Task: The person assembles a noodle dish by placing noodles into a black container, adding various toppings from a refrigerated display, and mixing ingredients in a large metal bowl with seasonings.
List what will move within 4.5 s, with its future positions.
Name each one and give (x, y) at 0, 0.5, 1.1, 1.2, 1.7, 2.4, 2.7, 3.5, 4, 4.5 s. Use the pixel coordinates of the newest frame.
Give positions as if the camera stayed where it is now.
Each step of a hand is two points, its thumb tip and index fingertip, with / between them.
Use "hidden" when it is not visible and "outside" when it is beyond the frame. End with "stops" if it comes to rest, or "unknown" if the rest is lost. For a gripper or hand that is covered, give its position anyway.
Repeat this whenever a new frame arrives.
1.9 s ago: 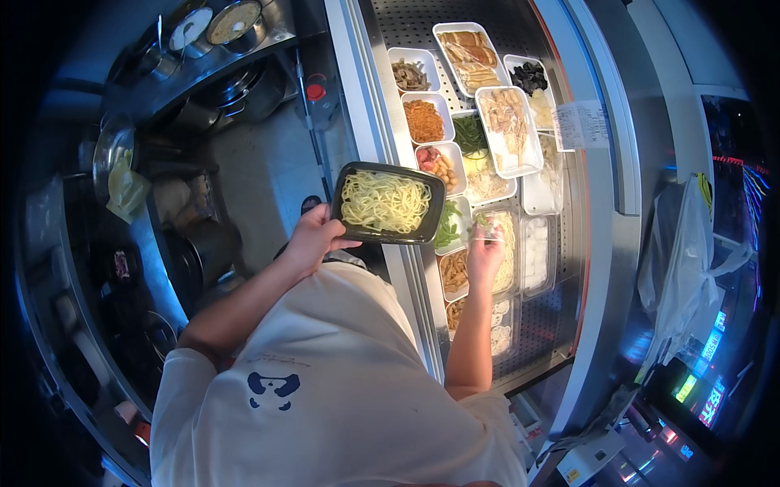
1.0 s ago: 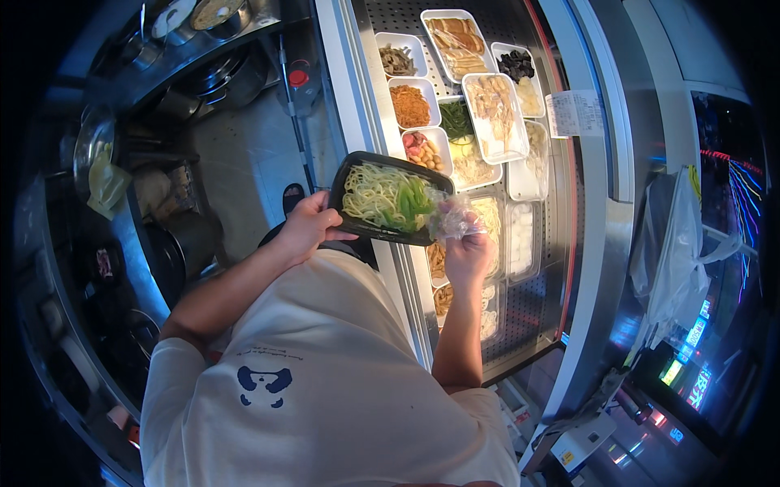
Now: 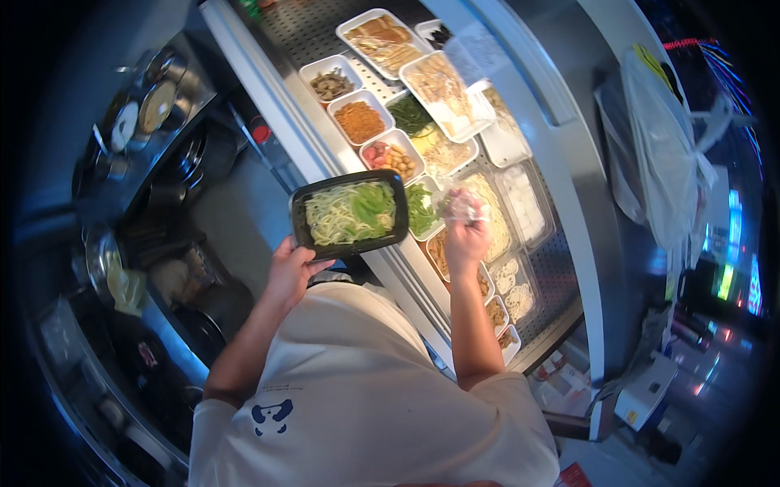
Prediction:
black container with noodles: (349, 214) (326, 211) (354, 212) (367, 217) (409, 240) (467, 297) (470, 303) (461, 285) stops
handful of green vegetable slices: (372, 207) (343, 200) (375, 206) (388, 212) (427, 240) (480, 306) (484, 315) (476, 296) stops
handful of brown meat pieces: hidden hidden (507, 347) (505, 347) (496, 344) (512, 345) (498, 323) (495, 301) stops
single brown meat piece: hidden hidden hidden hidden hidden hidden hidden hidden (493, 352) (508, 362)
left hand: (310, 251)/(314, 233) (291, 254)/(289, 233) (310, 243)/(315, 219) (321, 245)/(326, 222) (362, 259)/(373, 242) (428, 291)/(435, 287) (434, 297)/(438, 293) (420, 285)/(428, 279) stops
right hand: (451, 205)/(456, 192) (417, 212)/(428, 212) (492, 305)/(508, 300) (505, 328)/(516, 331) (492, 335)/(501, 337) (509, 343)/(514, 337) (502, 338)/(505, 329) (492, 338)/(495, 339) (496, 345)/(496, 344) (512, 360)/(514, 352)

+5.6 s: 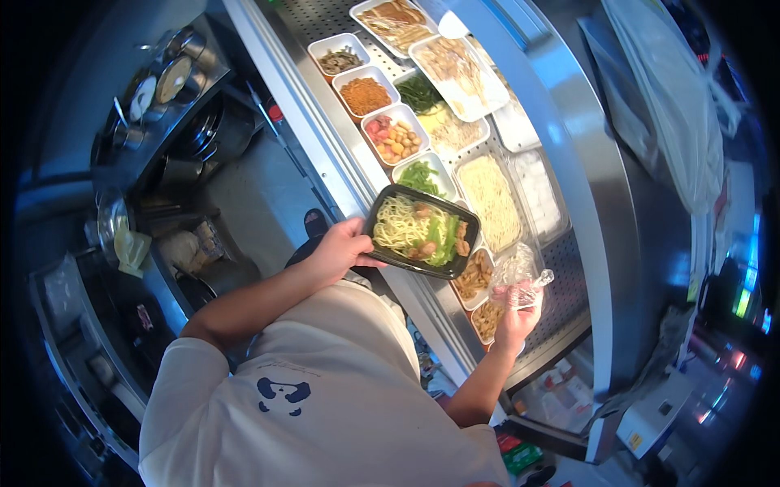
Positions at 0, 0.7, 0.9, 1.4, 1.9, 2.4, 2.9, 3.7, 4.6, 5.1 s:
black container with noodles: (422, 231) (298, 193) (295, 175) (282, 150) (292, 151) (298, 147) (318, 135) (360, 127) (354, 125) (342, 124)
handful of green vegetable slices: (442, 236) (316, 181) (312, 164) (300, 138) (311, 139) (317, 136) (338, 125) (379, 114) (367, 115) (357, 113)
handful of brown meat pieces: (461, 240) (331, 166) (328, 151) (315, 125) (328, 129) (336, 124) (355, 114) hidden hidden (377, 107)
single brown meat piece: (422, 212) (283, 181) (283, 163) (271, 139) (280, 140) (287, 136) (309, 122) hidden hidden (315, 114)
handful of potato slices: hidden (447, 128) (447, 128) (447, 128) (447, 128) (449, 124) (470, 123) (376, 126) (365, 129) (352, 125)
dark green seaweed strand: hidden hidden hidden hidden hidden hidden (464, 114) (347, 131) (351, 95) (454, 82)
left hand: (371, 244)/(379, 235) (272, 238)/(269, 224) (264, 219)/(264, 205) (250, 193)/(251, 174) (258, 193)/(258, 176) (262, 189)/(263, 172) (280, 174)/(284, 159) (320, 160)/(322, 154) (316, 164)/(320, 153) (306, 160)/(309, 152)
right hand: (511, 288)/(520, 281) (457, 187)/(456, 180) (454, 183)/(460, 177) (470, 118)/(471, 130) (443, 129)/(461, 110) (445, 124)/(456, 118) (471, 124)/(472, 117) (398, 114)/(402, 104) (374, 112)/(372, 98) (489, 72)/(491, 67)

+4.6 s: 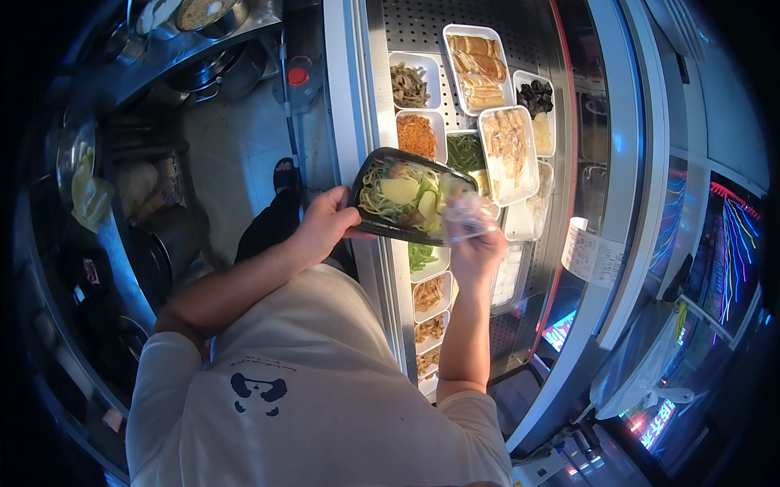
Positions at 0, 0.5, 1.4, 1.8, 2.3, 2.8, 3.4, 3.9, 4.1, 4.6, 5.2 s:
black container with noodles: (412, 197) (400, 188) (403, 191) (401, 194) (401, 192) (404, 193) (379, 180) (366, 176) (361, 173) (377, 174) (381, 161)
handful of green vegetable slices: (429, 195) (421, 186) (415, 185) (413, 188) (415, 192) (415, 190) (404, 179) (393, 173) (388, 169) (403, 172) hidden
handful of brown meat pieces: hidden (443, 194) hidden hidden (444, 190) (434, 185) (423, 180) (412, 171) (407, 167) (420, 172) hidden
single brown meat piece: hidden (376, 159) (380, 162) (375, 164) (376, 161) (377, 162) (345, 156) (331, 154) (324, 152) (340, 150) (355, 132)
handful of potato slices: (414, 197) (403, 186) (390, 181) (388, 183) (404, 194) (400, 188) (380, 174) (367, 170) (362, 168) (379, 168) (374, 154)
small bunch of potato slices: hidden hidden hidden hidden hidden hidden (480, 185) (462, 184) (459, 184) (486, 191) (403, 171)
dark green seaweed strand: (436, 183) (521, 218) hidden hidden hidden hidden hidden hidden hidden hidden hidden
left hand: (356, 216)/(364, 206) (347, 208)/(354, 200) (350, 212)/(362, 183) (349, 214)/(361, 193) (350, 211)/(358, 200) (348, 212)/(357, 202) (326, 207)/(335, 188) (315, 208)/(323, 188) (311, 207)/(319, 188) (325, 203)/(333, 186) (327, 180)/(344, 162)
right hand: (450, 217)/(456, 204) (553, 237)/(555, 228) (414, 212)/(431, 198) (419, 216)/(429, 203) (442, 226)/(441, 216) (437, 223)/(432, 206) (456, 207)/(473, 190) (459, 194)/(459, 192) (458, 192)/(458, 190) (486, 200)/(491, 197) (406, 183)/(418, 175)

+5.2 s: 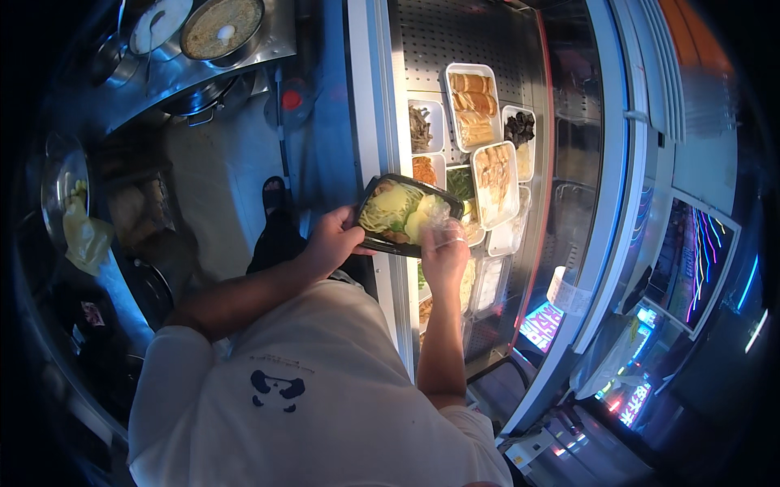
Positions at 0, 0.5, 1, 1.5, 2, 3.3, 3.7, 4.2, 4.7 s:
black container with noodles: (408, 215) (414, 207) (413, 191) (411, 171) (485, 89) (502, 108) stops
handful of green vegetable slices: hidden hidden (439, 188) (440, 165) hidden hidden hidden hidden hidden
handful of brown meat pieces: hidden hidden (450, 191) (451, 168) (507, 87) hidden hidden hidden hidden
single brown meat piece: (384, 187) (391, 180) (383, 168) (380, 148) (460, 74) hidden hidden hidden hidden
handful of potato slices: (397, 205) (405, 198) (409, 182) (409, 159) (481, 82) (500, 103) (504, 104) (502, 100) (498, 97)
small bunch of potato slices: (423, 220) (425, 220) (426, 204) (428, 182) (497, 99) (508, 116) stops
handful of black wood ear mushrooms: (519, 127) (519, 127) (519, 127) (519, 127) (527, 126) (538, 122) (531, 124) (523, 109) (520, 105)
left hand: (362, 233)/(374, 214) (370, 224)/(382, 209) (364, 214)/(372, 199) (368, 197)/(375, 178) (461, 109)/(462, 104) (476, 114)/(478, 113) (480, 113)/(481, 112) (479, 109)/(479, 111) (474, 109)/(477, 107)
right hand: (426, 231)/(436, 224) (437, 230)/(446, 224) (479, 240)/(486, 240) (519, 181)/(530, 189) (512, 128)/(522, 118) (540, 131)/(547, 125) (536, 131)/(536, 126) (558, 143)/(557, 134) (544, 146)/(546, 147)

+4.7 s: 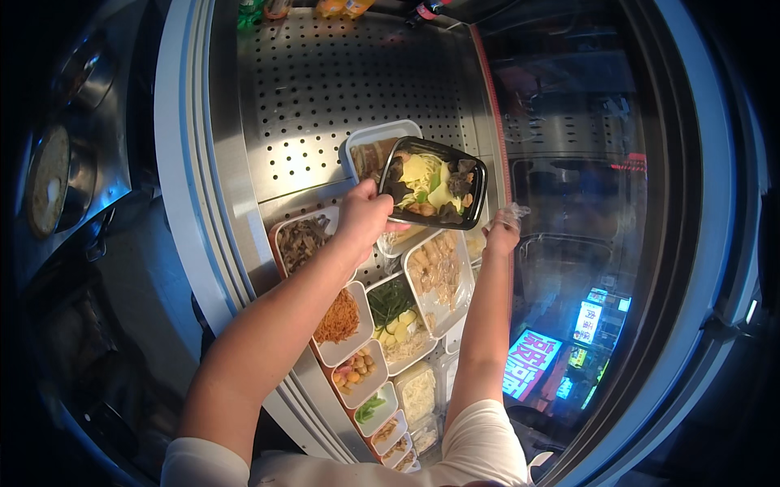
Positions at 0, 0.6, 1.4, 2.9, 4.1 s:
black container with noodles: (433, 183) (440, 196) (150, 348) (299, 447) (293, 456)
handful of potato slices: (425, 174) (430, 182) (139, 339) (287, 446) (280, 456)
small bunch of potato slices: (441, 195) (448, 210) (177, 354) (319, 447) (316, 455)
handful of black wood ear mushrooms: (461, 181) (482, 199) (172, 316) (319, 416) (307, 429)
left hand: (390, 203)/(396, 196) (388, 216)/(388, 213) (126, 397)/(116, 362) (260, 481)/(257, 465) outside/(262, 478)
right hand: (501, 211)/(502, 210) (472, 229)/(490, 201) (252, 458)/(262, 437) (376, 472)/(392, 461) (397, 411)/(414, 399)

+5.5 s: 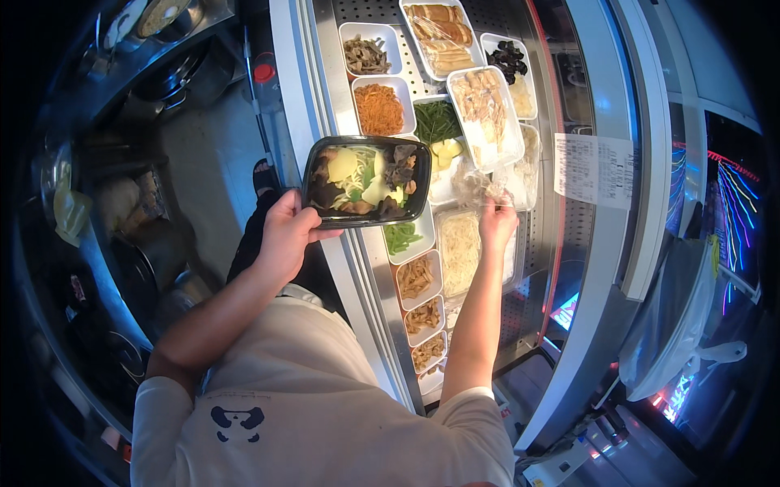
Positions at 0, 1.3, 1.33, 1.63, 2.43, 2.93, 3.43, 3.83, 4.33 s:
black container with noodles: (367, 181) (389, 211) (389, 211) (374, 213) (273, 206) (281, 196) (231, 185) (133, 189) (111, 161)
handful of potato slices: (352, 167) (368, 190) (368, 190) hidden hidden hidden hidden hidden hidden
handful of black wood ear mushrooms: (401, 167) hidden hidden (419, 204) (309, 177) hidden hidden hidden hidden
bunch of white enoki mushrooms: (475, 187) (386, 210) (378, 212) (359, 216) (258, 209) (269, 200) (215, 190) (123, 195) (100, 168)
left hand: (315, 216)/(320, 203) (332, 236)/(336, 227) (333, 237)/(337, 229) (320, 239)/(325, 230) (235, 262)/(234, 235) (239, 255)/(240, 223) (194, 247)/(194, 215) (115, 245)/(114, 216) (97, 215)/(98, 195)
right hand: (491, 195)/(494, 192) (412, 225)/(419, 195) (405, 228)/(408, 197) (461, 220)/(467, 196) (443, 183)/(446, 187) (465, 180)/(478, 180) (347, 210)/(351, 184) (153, 199)/(158, 175) (156, 218)/(164, 190)

